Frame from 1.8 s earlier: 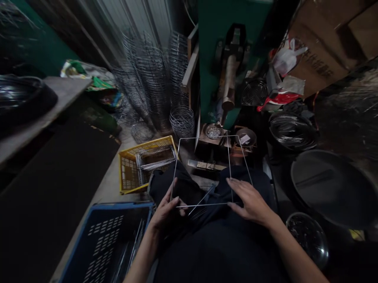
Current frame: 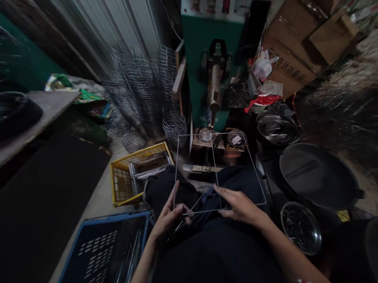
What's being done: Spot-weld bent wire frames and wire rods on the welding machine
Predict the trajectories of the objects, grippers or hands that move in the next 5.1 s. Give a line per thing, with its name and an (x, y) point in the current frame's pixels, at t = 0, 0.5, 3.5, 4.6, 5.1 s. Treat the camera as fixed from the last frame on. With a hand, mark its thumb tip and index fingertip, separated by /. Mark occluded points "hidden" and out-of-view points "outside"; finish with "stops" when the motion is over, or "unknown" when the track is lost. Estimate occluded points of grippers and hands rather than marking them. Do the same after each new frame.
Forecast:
rectangular wire frame: (217, 171) (219, 169) (218, 173) (212, 129) (205, 108)
straight wire rod: (216, 169) (218, 167) hidden (210, 126) (202, 105)
left hand: (184, 204)/(176, 185) (185, 203)/(177, 183) (182, 205)/(179, 181) (188, 153)/(178, 141) (184, 129)/(175, 121)

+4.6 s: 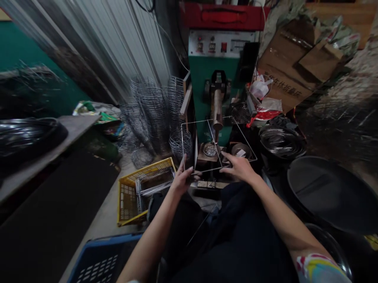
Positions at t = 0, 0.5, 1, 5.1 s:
rectangular wire frame: (216, 145) (209, 126) (209, 127) hidden
straight wire rod: (214, 143) (207, 124) (206, 125) hidden
left hand: (193, 169)/(185, 157) (190, 146)/(182, 139) (191, 146)/(182, 139) unknown
right hand: (223, 170)/(222, 152) (221, 142)/(221, 132) (221, 143)/(221, 132) (312, 247)/(309, 241)

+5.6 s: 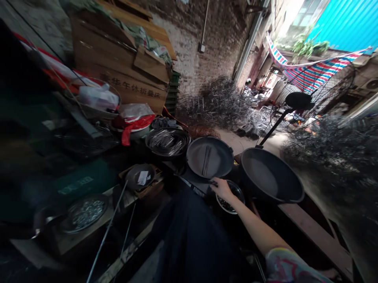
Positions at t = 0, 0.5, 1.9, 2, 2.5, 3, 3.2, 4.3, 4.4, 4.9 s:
rectangular wire frame: hidden (73, 253) (40, 267) (37, 267) (21, 272) (5, 281) outside outside outside outside
straight wire rod: hidden (88, 254) (42, 278) (39, 278) (22, 273) hidden hidden hidden hidden hidden
small metal wire piece: (210, 182) (115, 230) (54, 256) (49, 258) (41, 257) (26, 255) (25, 253) (25, 259) (22, 260) (20, 257)
right hand: (212, 186)/(209, 183) (116, 231)/(118, 231) (52, 256)/(69, 254) (48, 259)/(64, 257) (38, 261)/(54, 258) (22, 260)/(47, 251) (22, 257)/(47, 250) (20, 261)/(47, 249) (19, 262)/(46, 250) (18, 258)/(44, 247)

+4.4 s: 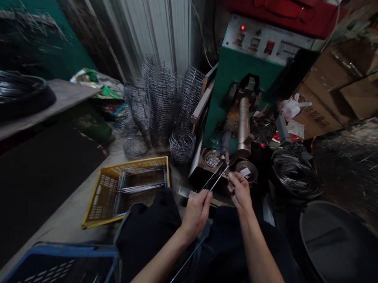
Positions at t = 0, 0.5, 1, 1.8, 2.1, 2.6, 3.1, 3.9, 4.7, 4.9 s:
rectangular wire frame: (217, 177) (217, 176) (220, 175) (229, 168) (231, 170) (228, 176) (190, 191) hidden hidden hidden
straight wire rod: hidden hidden hidden (230, 169) (231, 171) (228, 178) (195, 190) hidden hidden hidden
small metal wire piece: (227, 173) (228, 171) (230, 170) (236, 168) (236, 168) (222, 183) (209, 198) hidden hidden hidden
left hand: (211, 194)/(209, 206) (212, 192)/(211, 203) (214, 190)/(214, 199) (216, 177)/(216, 185) (216, 178)/(217, 184) (216, 179)/(214, 186) (182, 212)/(183, 212) (119, 210)/(117, 209) outside outside
right hand: (229, 174)/(230, 177) (230, 173)/(231, 175) (232, 172)/(232, 176) (240, 171)/(238, 177) (258, 210)/(256, 210) (263, 230)/(261, 229) (264, 228)/(265, 224) (252, 221)/(257, 220) (212, 239)/(210, 240) (220, 236)/(217, 234)

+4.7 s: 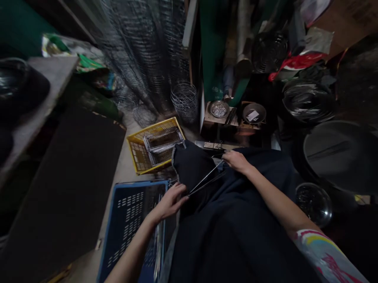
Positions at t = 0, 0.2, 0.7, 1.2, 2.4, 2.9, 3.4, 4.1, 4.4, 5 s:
rectangular wire frame: (206, 179) (209, 176) (207, 162) (203, 140) hidden (238, 163) (242, 166) (232, 158) (232, 157) (236, 158)
straight wire rod: hidden hidden hidden hidden hidden hidden (310, 165) (280, 152) (268, 153) (251, 153)
left hand: (188, 196)/(186, 198) (190, 193)/(188, 193) (184, 185)/(185, 169) (182, 142)/(172, 150) unknown
right hand: (225, 160)/(224, 162) (231, 156)/(229, 156) (230, 149)/(228, 148) (222, 131)/(220, 130) (307, 155)/(314, 158) unknown

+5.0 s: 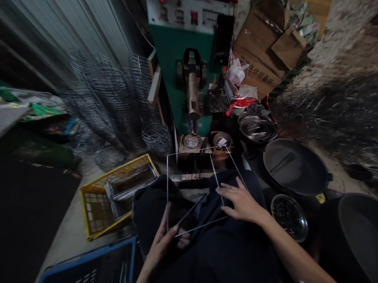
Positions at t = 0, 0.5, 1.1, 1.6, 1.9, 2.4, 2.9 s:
rectangular wire frame: (205, 187) (203, 183) (204, 181) (205, 177) (204, 175) (194, 137) (187, 117)
straight wire rod: (217, 179) (224, 176) (206, 179) (206, 174) (205, 173) (195, 137) (185, 116)
left hand: (179, 224)/(168, 208) (174, 226)/(163, 208) (172, 227)/(162, 208) (175, 223)/(162, 203) (174, 219)/(162, 201) (172, 171)/(160, 157) (166, 140)/(157, 131)
right hand: (222, 210)/(214, 194) (226, 204)/(220, 187) (220, 221)/(208, 201) (220, 216)/(208, 197) (219, 212)/(207, 193) (204, 167)/(201, 151) (198, 137)/(199, 126)

